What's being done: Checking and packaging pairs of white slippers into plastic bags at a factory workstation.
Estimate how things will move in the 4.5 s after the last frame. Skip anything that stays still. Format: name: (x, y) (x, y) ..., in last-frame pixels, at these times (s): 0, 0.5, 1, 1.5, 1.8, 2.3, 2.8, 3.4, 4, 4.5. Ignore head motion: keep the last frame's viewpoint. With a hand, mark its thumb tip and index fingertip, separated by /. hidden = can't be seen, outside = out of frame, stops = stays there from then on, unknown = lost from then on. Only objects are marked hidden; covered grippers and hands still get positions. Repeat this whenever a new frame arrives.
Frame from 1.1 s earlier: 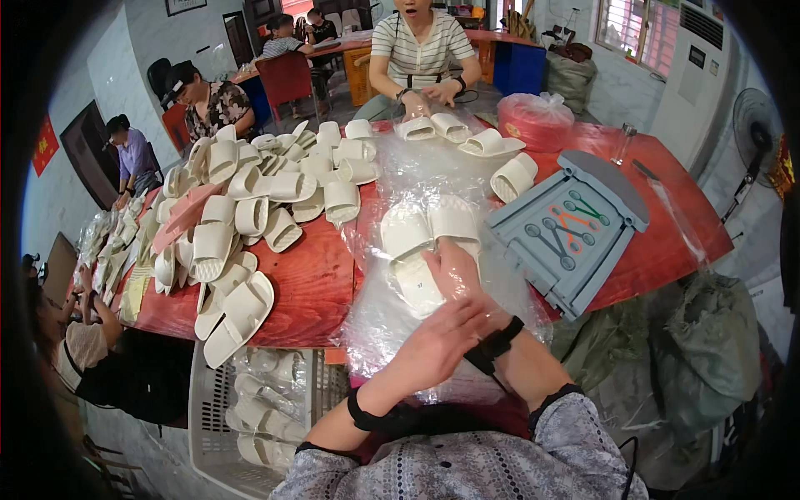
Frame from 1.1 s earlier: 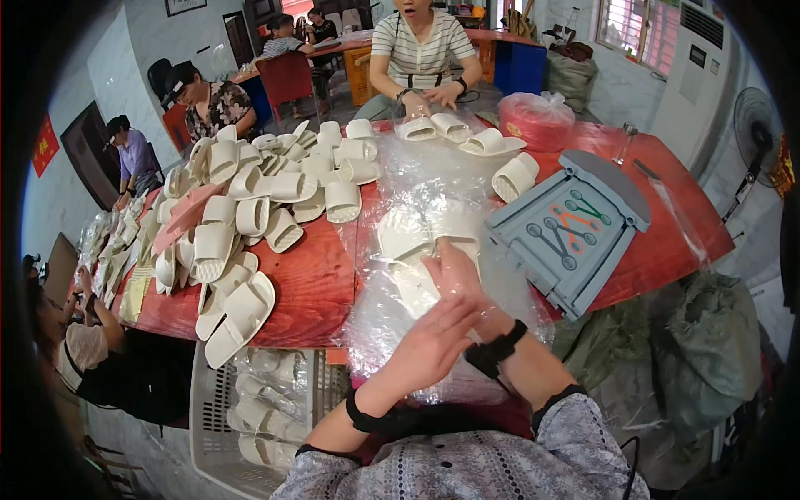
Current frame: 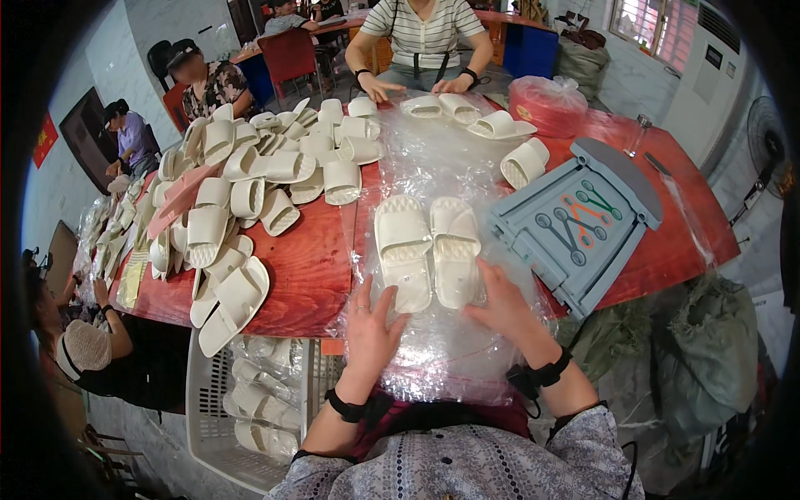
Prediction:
pair of white slippers: (430, 251) (445, 247) (445, 247) (445, 247) (445, 247) (445, 247) (445, 247) (445, 247) (445, 247) (444, 263)
clear plastic bag: (431, 272) (438, 265) (442, 278) (445, 282) (445, 283) (448, 276) (449, 270) stops
left hand: (404, 317)/(394, 289) (402, 299)/(393, 288) (362, 359)/(367, 334) (361, 361)/(377, 339) (369, 361)/(382, 345) (372, 339)/(376, 335) (376, 308)/(379, 313) (374, 303)/(370, 307) (424, 315)/(417, 282) (403, 303)/(363, 272)
right hand: (467, 309)/(481, 260) (476, 299)/(485, 276) (539, 327)/(533, 305) (532, 327)/(525, 317) (528, 328)/(522, 319) (535, 306)/(530, 314) (532, 288)/(529, 299) (436, 322)/(437, 282) (473, 312)/(482, 276) (481, 293)/(516, 246)

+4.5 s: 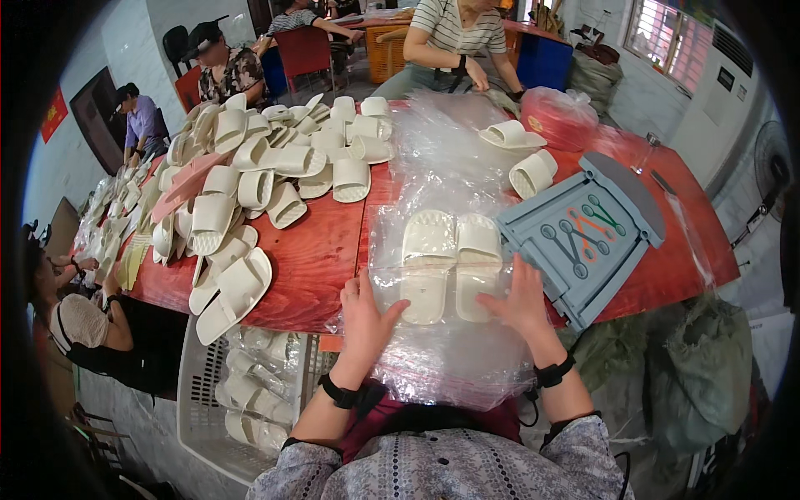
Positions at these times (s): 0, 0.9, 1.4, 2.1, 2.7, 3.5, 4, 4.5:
pair of white slippers: (451, 265) (448, 271) (443, 262) (394, 294) (237, 400) (253, 378) (253, 378) hidden
clear plastic bag: (450, 270) (446, 275) (440, 269) (392, 301) (241, 401) (255, 379) (255, 379) hidden
left hand: (404, 304)/(366, 270) (396, 295)/(386, 271) (378, 303)/(375, 280) (383, 354)/(379, 333) (237, 420)/(236, 412) (285, 382)/(273, 371) (414, 344)/(412, 300) (402, 329)/(402, 290)
right hand: (482, 299)/(519, 254) (480, 304)/(497, 282) (491, 305)/(499, 268) (451, 359)/(473, 302) (537, 323)/(546, 287) (502, 343)/(514, 318) (495, 347)/(502, 321) (517, 350)/(527, 324)

